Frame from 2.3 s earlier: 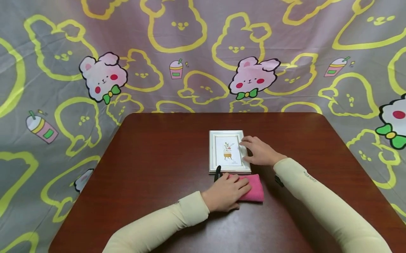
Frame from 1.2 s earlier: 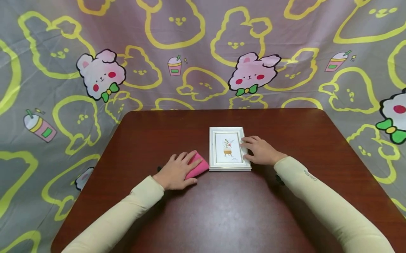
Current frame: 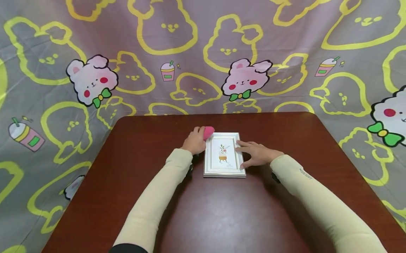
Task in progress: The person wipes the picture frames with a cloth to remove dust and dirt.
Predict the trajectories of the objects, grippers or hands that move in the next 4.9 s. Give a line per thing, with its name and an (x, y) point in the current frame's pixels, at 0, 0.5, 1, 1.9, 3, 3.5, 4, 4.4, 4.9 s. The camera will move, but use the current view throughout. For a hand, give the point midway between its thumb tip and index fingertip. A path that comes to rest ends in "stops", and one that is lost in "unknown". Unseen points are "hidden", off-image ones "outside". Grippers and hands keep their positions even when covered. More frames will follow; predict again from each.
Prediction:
pink cloth with dark trim: (205, 134) (207, 137) (206, 149) (208, 137) (207, 160) (208, 149) (208, 136) (208, 142) (207, 152)
left hand: (203, 132) (208, 137) (208, 148) (208, 135) (210, 162) (211, 149) (212, 137) (211, 143) (214, 156)

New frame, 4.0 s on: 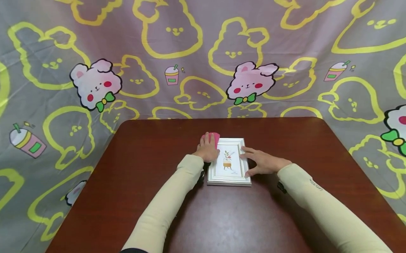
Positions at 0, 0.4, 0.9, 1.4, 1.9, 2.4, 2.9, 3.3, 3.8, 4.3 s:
pink cloth with dark trim: (212, 141) (212, 147) (212, 158) (212, 143) (212, 145) (211, 158) (211, 155) (211, 147) (212, 141) (211, 146)
left hand: (216, 142) (216, 148) (219, 161) (217, 145) (218, 149) (220, 162) (220, 160) (219, 150) (218, 144) (218, 150)

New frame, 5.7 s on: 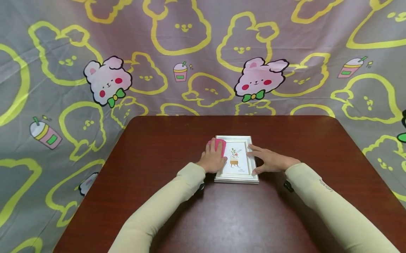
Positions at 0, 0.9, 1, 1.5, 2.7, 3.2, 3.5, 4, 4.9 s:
pink cloth with dark trim: (218, 148) (218, 143) (218, 145) (217, 167) hidden (217, 151) (217, 166) (217, 164) (217, 139)
left hand: (223, 149) (222, 143) (223, 147) (223, 170) unknown

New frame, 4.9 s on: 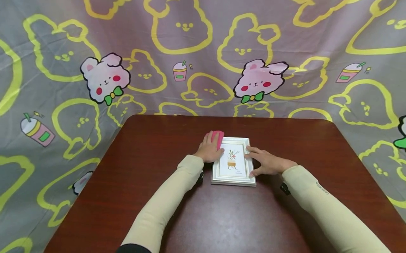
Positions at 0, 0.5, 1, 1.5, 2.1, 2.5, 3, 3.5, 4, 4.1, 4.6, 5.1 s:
pink cloth with dark trim: (216, 140) (214, 159) (214, 173) (215, 151) (216, 139) (215, 154) (212, 180) (212, 181) (216, 181) (217, 182) (215, 181) (213, 183)
left hand: (220, 142) (219, 160) (219, 176) (219, 154) (220, 141) (219, 157) (216, 180) (218, 177) (223, 176) (224, 177) (220, 176) (210, 171)

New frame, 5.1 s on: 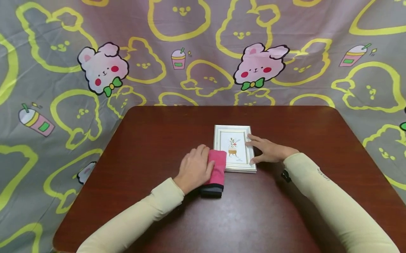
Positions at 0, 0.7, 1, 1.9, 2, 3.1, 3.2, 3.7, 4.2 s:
pink cloth with dark trim: (214, 171) (224, 168) (225, 169) (222, 167) (219, 166) (209, 167) (213, 163) (198, 152) hidden
left hand: (211, 159) (219, 155) (232, 167) (230, 168) (226, 169) (210, 162) (214, 161) (197, 152) unknown

